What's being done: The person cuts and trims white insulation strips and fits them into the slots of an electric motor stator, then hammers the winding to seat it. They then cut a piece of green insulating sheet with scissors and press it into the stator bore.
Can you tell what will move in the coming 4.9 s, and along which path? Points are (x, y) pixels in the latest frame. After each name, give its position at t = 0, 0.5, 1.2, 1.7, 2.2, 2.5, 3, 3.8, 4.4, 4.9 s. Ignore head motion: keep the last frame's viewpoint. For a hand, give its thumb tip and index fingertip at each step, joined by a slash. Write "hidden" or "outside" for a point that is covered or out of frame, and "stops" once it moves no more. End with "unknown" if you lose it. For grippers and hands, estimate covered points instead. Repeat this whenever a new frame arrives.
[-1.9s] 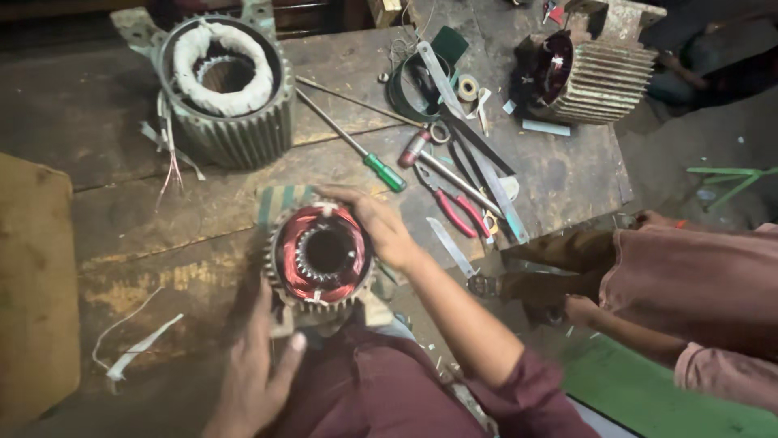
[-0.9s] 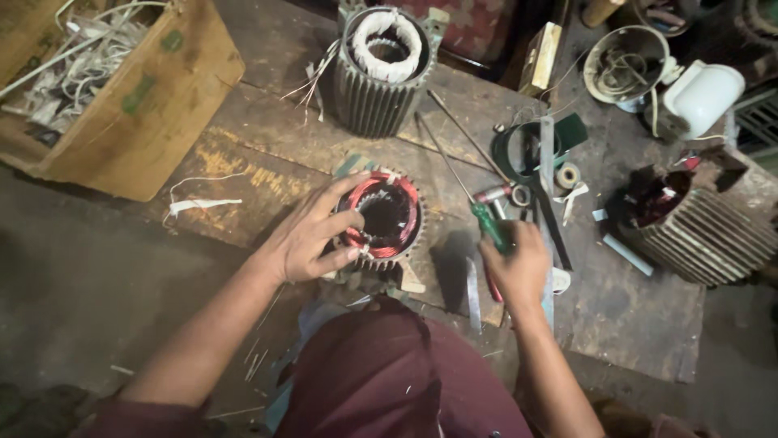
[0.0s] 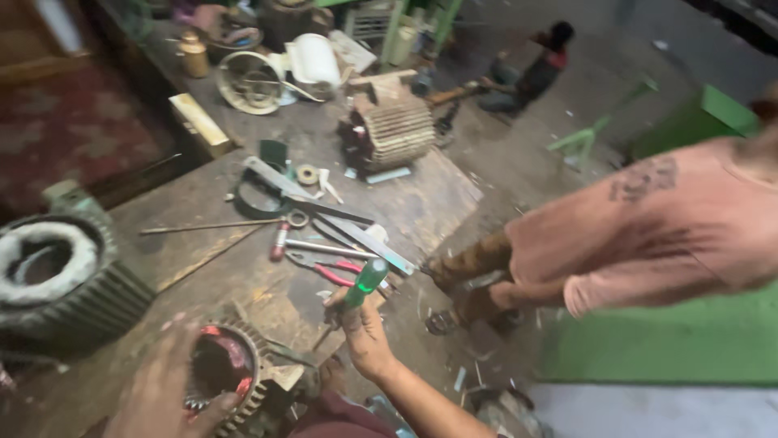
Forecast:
motor stator with copper winding: (226, 375) (213, 381) (191, 386) (196, 386) (188, 386) (175, 394) (175, 394) (194, 384) (144, 422) (178, 402)
green-handled screwdriver: (350, 302) (419, 354) (405, 361) (356, 423) (120, 277) (228, 315) (120, 261) (202, 233) (141, 414) outside
left hand: (233, 395)/(185, 323) (220, 397)/(168, 331) (222, 428)/(181, 338) (219, 424)/(181, 338) (202, 419)/(177, 342) (201, 424)/(166, 348) (204, 430)/(175, 361) (196, 434)/(177, 410) (100, 394)/(123, 340) (128, 384)/(114, 348)
right hand: (349, 311)/(329, 305) (429, 383)/(388, 352) (462, 368)/(378, 373) (353, 421)/(324, 408) (114, 308)/(138, 330) (220, 338)/(212, 356) (150, 301)/(166, 326) (200, 236)/(197, 275) outside outside

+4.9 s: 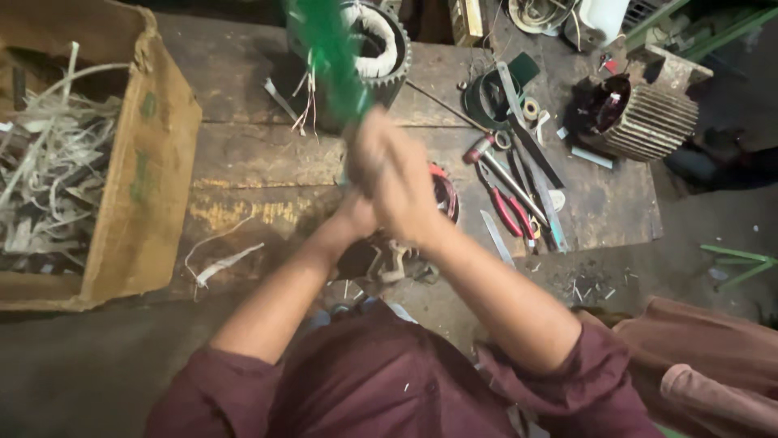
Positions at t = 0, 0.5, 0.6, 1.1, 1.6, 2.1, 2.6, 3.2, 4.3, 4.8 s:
motor stator with copper winding: (435, 204) (422, 201) (427, 201) (436, 193) (446, 186) (442, 173) (437, 170) (424, 156) (430, 161) (433, 160)
green-handled screwdriver: (350, 103) (577, 201) (602, 177) (590, 62) (549, 119) (504, 102) (486, 110) (476, 173) (492, 208) (494, 210)
left hand: (425, 166)/(416, 136) (420, 154)/(425, 137) (432, 165)/(428, 139) (429, 177)/(431, 143) (435, 180)/(424, 151) (437, 166)/(425, 138) (428, 160)/(423, 143) (426, 160)/(422, 147) (422, 165)/(422, 153) (430, 155)/(420, 144)
right hand: (372, 130)/(362, 148) (562, 212)/(504, 226) (599, 188)/(530, 194) (599, 82)/(556, 111) (713, 88)/(658, 89) (638, 49)/(581, 67) (610, 50)/(559, 73) (582, 161)/(546, 181) (596, 208)/(555, 224) (575, 220)/(549, 237)

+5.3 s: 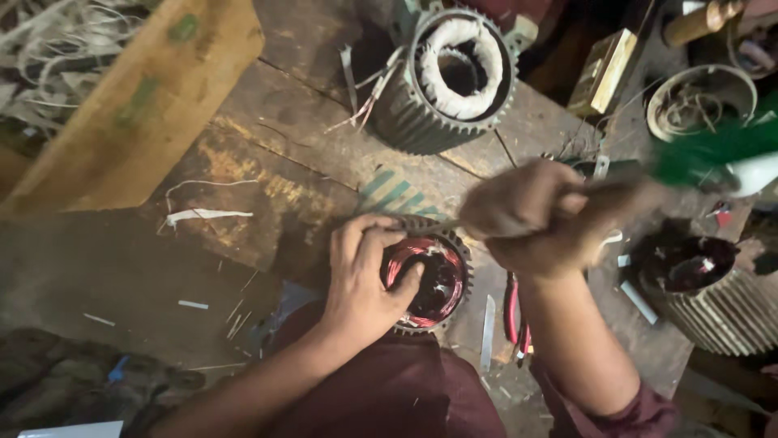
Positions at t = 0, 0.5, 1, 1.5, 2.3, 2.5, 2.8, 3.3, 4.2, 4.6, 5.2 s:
motor stator with copper winding: (418, 275) (433, 267) (433, 278) (424, 283) (409, 280) (410, 279) (415, 290) (396, 295) (406, 293) (411, 290) (424, 287)
green-handled screwdriver: (650, 173) (302, 393) (684, 201) (468, 227) (454, 231) stops
left hand: (413, 266)/(395, 235) (414, 266)/(396, 247) (414, 264)/(416, 232) (413, 336)/(407, 235) (402, 340)/(404, 246) (402, 321)/(407, 236) (425, 290)/(451, 269) (419, 308)/(436, 299) (367, 295)/(379, 289) (369, 320)/(389, 306) (391, 318)/(404, 290)
right hand: (637, 201)/(543, 232) (338, 408)/(338, 356) (709, 253)/(586, 261) (470, 258)/(477, 247) (439, 296)/(458, 279) (433, 297)/(455, 277) (410, 306)/(454, 281) (411, 324)/(434, 304) (439, 306)/(453, 261) (416, 336)/(436, 315) (444, 326)/(453, 295)

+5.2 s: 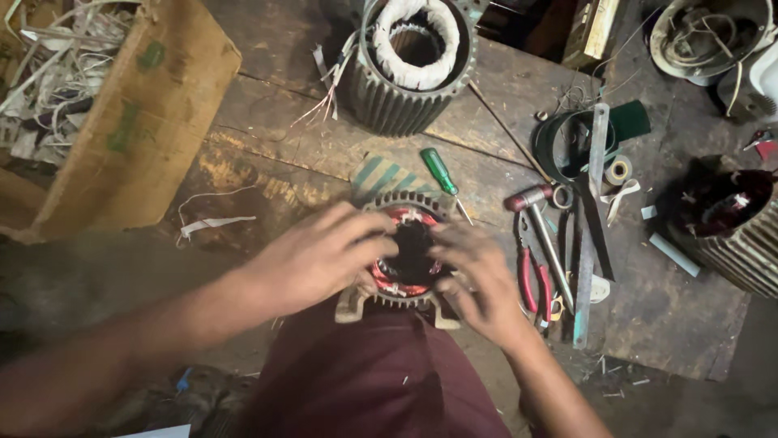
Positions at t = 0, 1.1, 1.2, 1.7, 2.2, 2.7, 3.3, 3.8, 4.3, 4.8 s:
green insulating sheet piece: (571, 146) (571, 146) (571, 146) (571, 146) (571, 146) (572, 145) (744, 200) (382, 244) (414, 292) (410, 280)
left hand: (372, 281)/(380, 252) (368, 263)/(363, 252) (368, 264)/(366, 256) (375, 266)/(372, 256) (278, 318)/(273, 305) (310, 341)/(305, 322) (342, 323)/(341, 307) (443, 363)/(439, 296) (375, 318)/(375, 281) (356, 294)/(367, 268)
right hand: (429, 286)/(434, 254) (431, 272)/(428, 264) (433, 273)/(431, 261) (431, 273)/(434, 263) (512, 224)/(523, 204) (575, 173)/(576, 157) (773, 237)/outside (566, 377)/(561, 360) (481, 331)/(476, 317) (454, 307)/(462, 298)

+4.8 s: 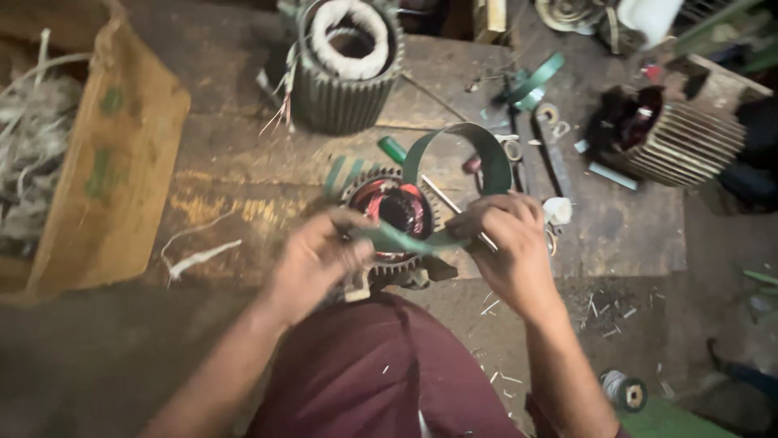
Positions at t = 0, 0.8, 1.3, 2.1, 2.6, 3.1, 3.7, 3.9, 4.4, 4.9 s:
green insulating sheet piece: (411, 241) (500, 272) (526, 255) (503, 194) (537, 191) (546, 178) (558, 173) (559, 163) (550, 201) (556, 243)
large metal scissors: (530, 205) (530, 205) (530, 205) (530, 205) (530, 205) (565, 249) (574, 225) (562, 219) (601, 213) (631, 194)
long steel ruler: (523, 164) (523, 164) (523, 164) (580, 216) (593, 176) (599, 190) stops
left hand: (370, 254)/(372, 230) (455, 287)/(439, 272) (489, 241)/(491, 238) (517, 187)/(515, 194) (556, 181)/(551, 189) (570, 169)/(562, 170) (594, 165)/(578, 178) (600, 155)/(583, 162) (580, 206)/(576, 208) (546, 264)/(533, 258)
right hand: (458, 243)/(463, 230) (514, 285)/(537, 276) (549, 272)/(571, 274) (551, 271)/(572, 244) (553, 248)/(568, 239) (580, 285)/(568, 282) (589, 259)/(556, 265) (566, 251)/(551, 261) (592, 250)/(579, 251) (611, 235)/(608, 235)

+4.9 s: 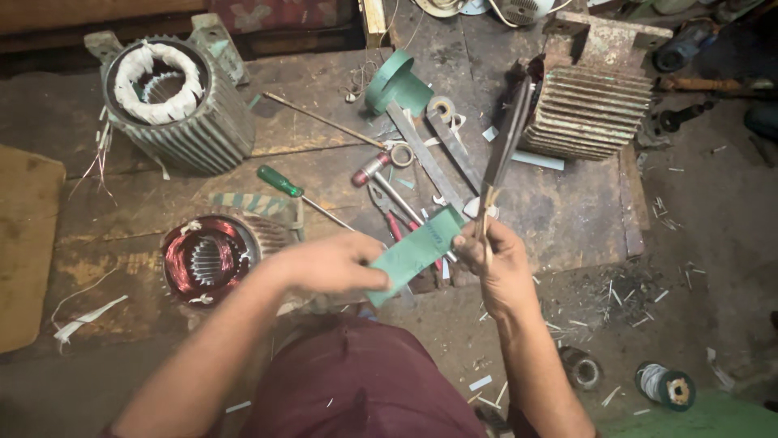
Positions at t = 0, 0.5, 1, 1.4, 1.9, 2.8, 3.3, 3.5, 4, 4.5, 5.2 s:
green insulating sheet piece: (416, 253) (413, 203) (389, 164) (385, 167) (406, 202) (407, 226) (394, 213) (354, 195) (356, 201) (362, 203) (362, 232)
large metal scissors: (494, 183) (457, 211) (419, 273) (418, 272) (422, 256) (425, 242) (456, 214) (468, 216) (419, 251) (424, 242) (442, 217)
left hand: (384, 283)/(382, 276) (406, 217)/(413, 209) (382, 162)/(382, 170) (380, 163)/(379, 170) (395, 197)/(392, 195) (404, 227)/(404, 221) (410, 247)/(406, 224) (401, 217)/(397, 199) (402, 208)/(397, 192) (403, 209)/(390, 181) (355, 193)/(365, 183)
right hand: (460, 237)/(464, 237) (414, 260)/(416, 255) (416, 337)/(398, 318) (396, 335)/(402, 326) (406, 322)/(403, 325) (413, 281)/(403, 290) (415, 264)/(420, 264) (435, 281)/(422, 275) (415, 319)/(392, 305) (422, 302)/(400, 302) (394, 273)/(400, 271)

